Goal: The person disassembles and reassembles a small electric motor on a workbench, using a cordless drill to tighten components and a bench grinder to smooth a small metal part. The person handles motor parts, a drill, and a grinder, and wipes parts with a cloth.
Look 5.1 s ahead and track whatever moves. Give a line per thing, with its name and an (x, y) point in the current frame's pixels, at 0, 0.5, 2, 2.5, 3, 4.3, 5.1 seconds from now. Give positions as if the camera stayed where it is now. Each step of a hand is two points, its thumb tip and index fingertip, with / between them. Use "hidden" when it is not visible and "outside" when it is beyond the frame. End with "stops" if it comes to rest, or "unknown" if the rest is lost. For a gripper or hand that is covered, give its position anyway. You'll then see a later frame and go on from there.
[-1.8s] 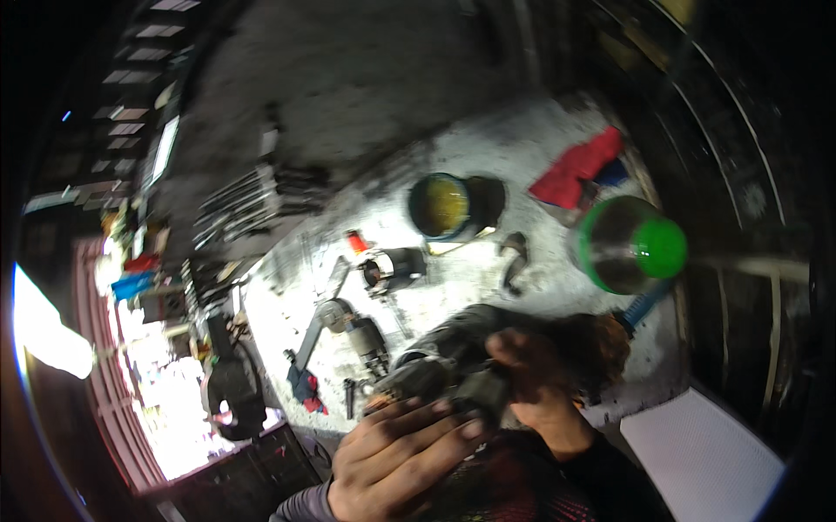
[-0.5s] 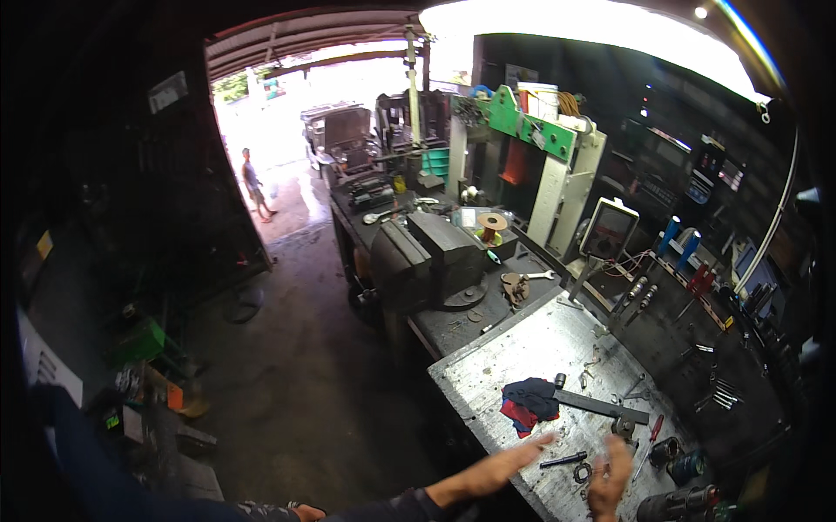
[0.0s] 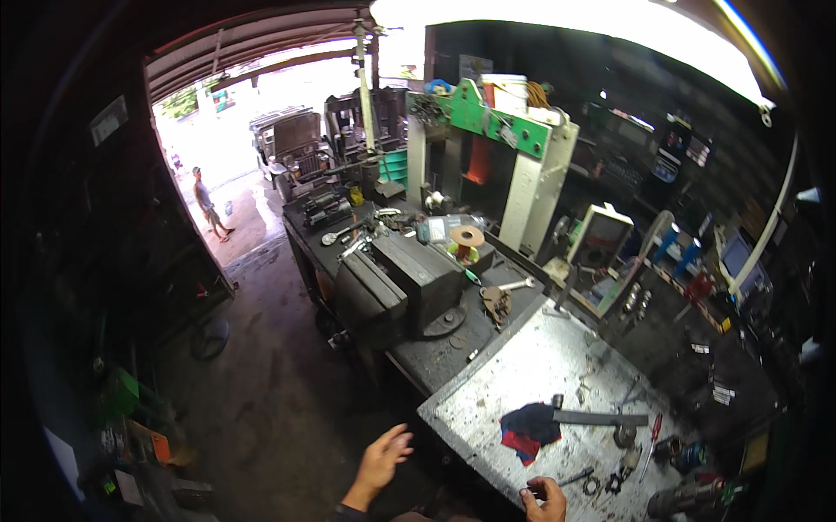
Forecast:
cordless impact driver: (415, 228) (415, 228) (423, 135) hidden hidden outside hidden
small steel socket bit: hidden hidden hidden hidden (377, 206) outside outside
left hand: (400, 443)/(401, 428) (334, 479)/(335, 489) (370, 252)/(376, 246) (387, 261)/(389, 258) (385, 214)/(382, 211) outside outside/(727, 504)
right hand: (528, 493)/(528, 485) (518, 301)/(516, 298) (435, 133)/(438, 139) unknown

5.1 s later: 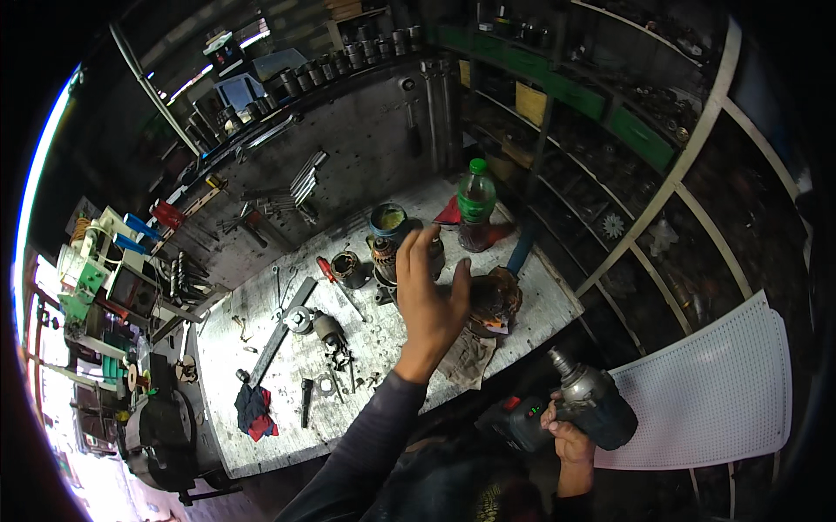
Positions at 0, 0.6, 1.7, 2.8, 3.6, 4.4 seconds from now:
starter motor assembly with copper armature: (389, 256) (389, 259) (453, 352) (450, 341) stops
cordless impact driver: (575, 407) (571, 351) (530, 393) (505, 383) stops
small steel socket bit: (558, 358) (531, 316) hidden hidden hidden hidden
left hand: (467, 265)/(443, 232) (424, 238)/(404, 220) (433, 327)/(422, 323) (436, 317)/(427, 314) stops
right hand: (549, 427)/(555, 393) (557, 377)/(546, 347) (522, 414)/(510, 392) (500, 400)/(483, 388) stops

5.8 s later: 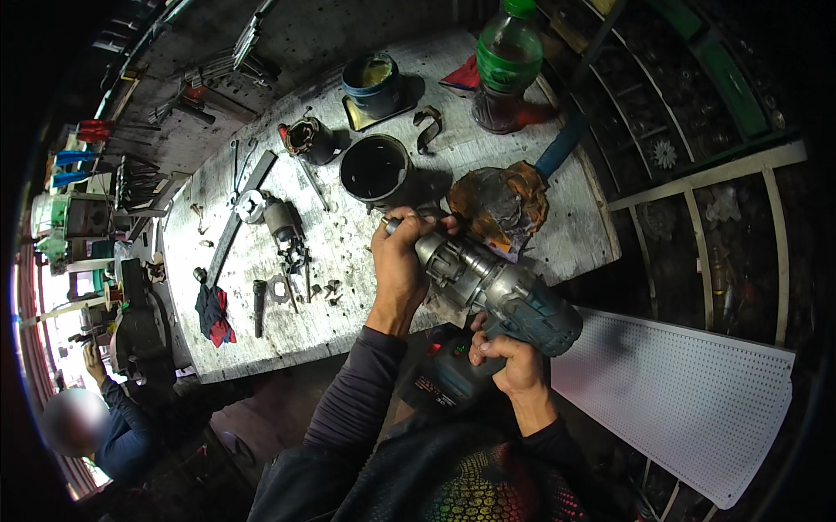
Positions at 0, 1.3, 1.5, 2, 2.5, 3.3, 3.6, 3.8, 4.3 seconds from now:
starter motor assembly with copper armature: (439, 251) (445, 253) (445, 252) (448, 246) (447, 247) (453, 244) (452, 244) (464, 263) (341, 248)
cordless impact driver: (503, 322) (500, 344) (497, 343) (498, 343) (498, 340) (505, 339) (508, 333) (516, 354) (533, 420)
left hand: (423, 222)/(417, 216) (424, 219)/(419, 222) (424, 217)/(419, 218) (425, 213)/(421, 214) (427, 213)/(421, 209) (431, 210)/(426, 205) (432, 213)/(428, 207) (432, 228)/(420, 220) (315, 224)/(285, 217)
right hand: (488, 347)/(476, 324) (477, 369)/(468, 338) (474, 365)/(466, 335) (474, 363)/(464, 337) (474, 360)/(468, 333) (478, 353)/(474, 327) (481, 352)/(478, 322) (491, 369)/(490, 335) (516, 427)/(520, 383)

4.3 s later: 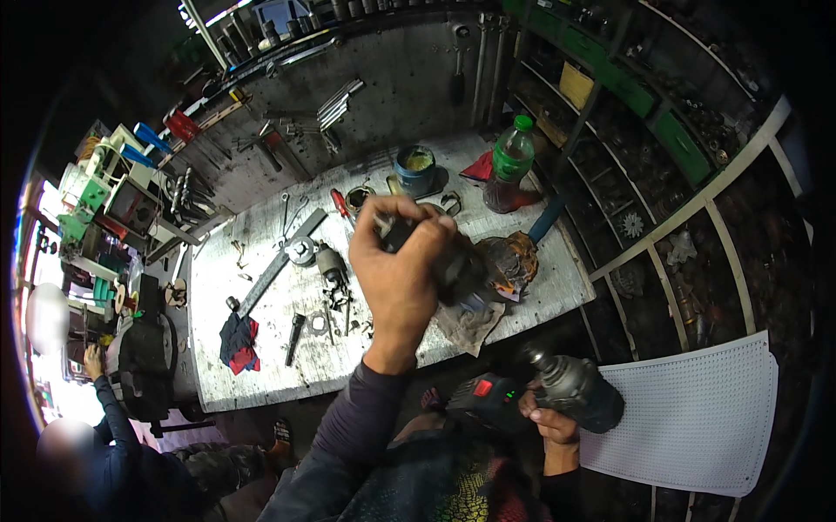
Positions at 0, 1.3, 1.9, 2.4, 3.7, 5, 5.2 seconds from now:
starter motor assembly with copper armature: (431, 251) (432, 206) stops
cordless impact driver: (549, 394) (474, 249) (163, 227) (170, 259) stops
small steel socket bit: (537, 358) (330, 162) (130, 258) (155, 294) (149, 282) stops
red and navy rag: (239, 343) (239, 343) (239, 343) (239, 343) (260, 329) (218, 310) (233, 288)
left hand: (440, 220)/(421, 216) (325, 203)/(320, 177) (241, 386)/(239, 382) (237, 400)/(236, 396) (254, 320)/(253, 312) (221, 306)/(225, 293) (236, 315)/(249, 294)
right hand: (533, 417)/(531, 382) (500, 288)/(467, 210) (183, 252)/(176, 224) (190, 269)/(180, 267) (241, 279)/(231, 285) (234, 282)/(229, 280) (235, 265)/(231, 266)

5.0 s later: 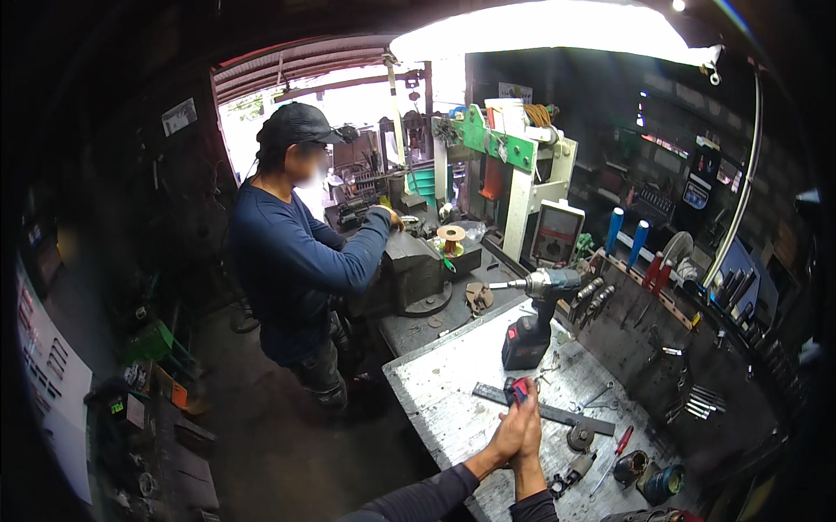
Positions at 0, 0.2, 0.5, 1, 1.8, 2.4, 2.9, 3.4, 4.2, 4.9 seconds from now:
red and navy rag: (519, 391) (543, 398) (497, 413) (493, 434) (466, 416) (466, 425) stops
left hand: (529, 400)/(531, 387) (522, 414)/(537, 410) (487, 394)/(506, 393) (496, 400)/(505, 414) (486, 399)/(479, 376) unknown
right hand: (545, 394)/(540, 382) (556, 384)/(550, 376) (511, 402)/(511, 386) (501, 421)/(511, 392) outside/(539, 521) outside outside outside outside outside

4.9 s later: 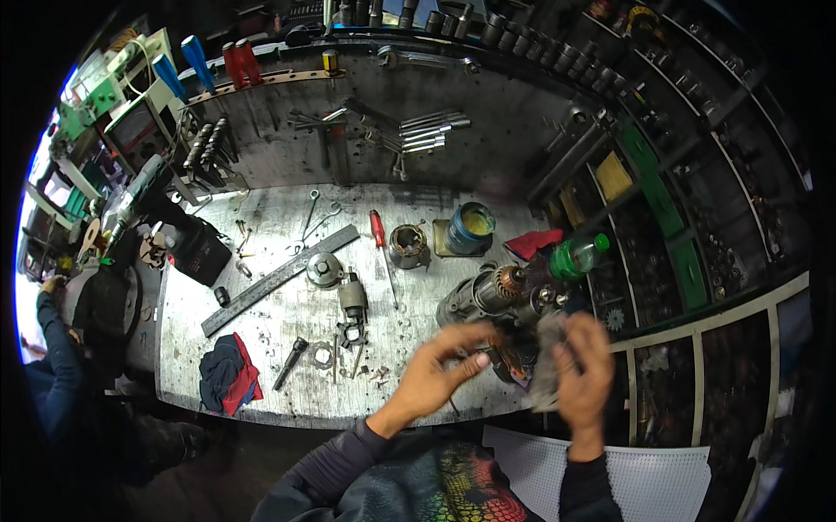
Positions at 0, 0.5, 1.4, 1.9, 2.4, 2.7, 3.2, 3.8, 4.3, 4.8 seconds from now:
gray sandpaper sheet: (547, 361) (494, 282) (541, 350) (519, 366) (518, 311) (491, 309) (500, 319) (462, 355) (450, 252) (463, 276)
left hand: (491, 363)/(488, 330) (500, 307)/(504, 270) (509, 309)/(490, 269) (504, 298)/(476, 272) (487, 334)/(475, 255) (478, 322)/(475, 256) (484, 329)/(475, 257) (436, 339)/(426, 309) (461, 258)/(442, 241) (466, 279)/(458, 269)
right hand: (549, 347)/(556, 314) (521, 316)/(502, 282) (527, 289)/(527, 267) (515, 335)/(519, 309) (508, 335)/(520, 308) (493, 345)/(486, 318) (506, 341)/(496, 321) (467, 376)/(478, 347) (510, 306)/(540, 249) (502, 310)/(510, 271)

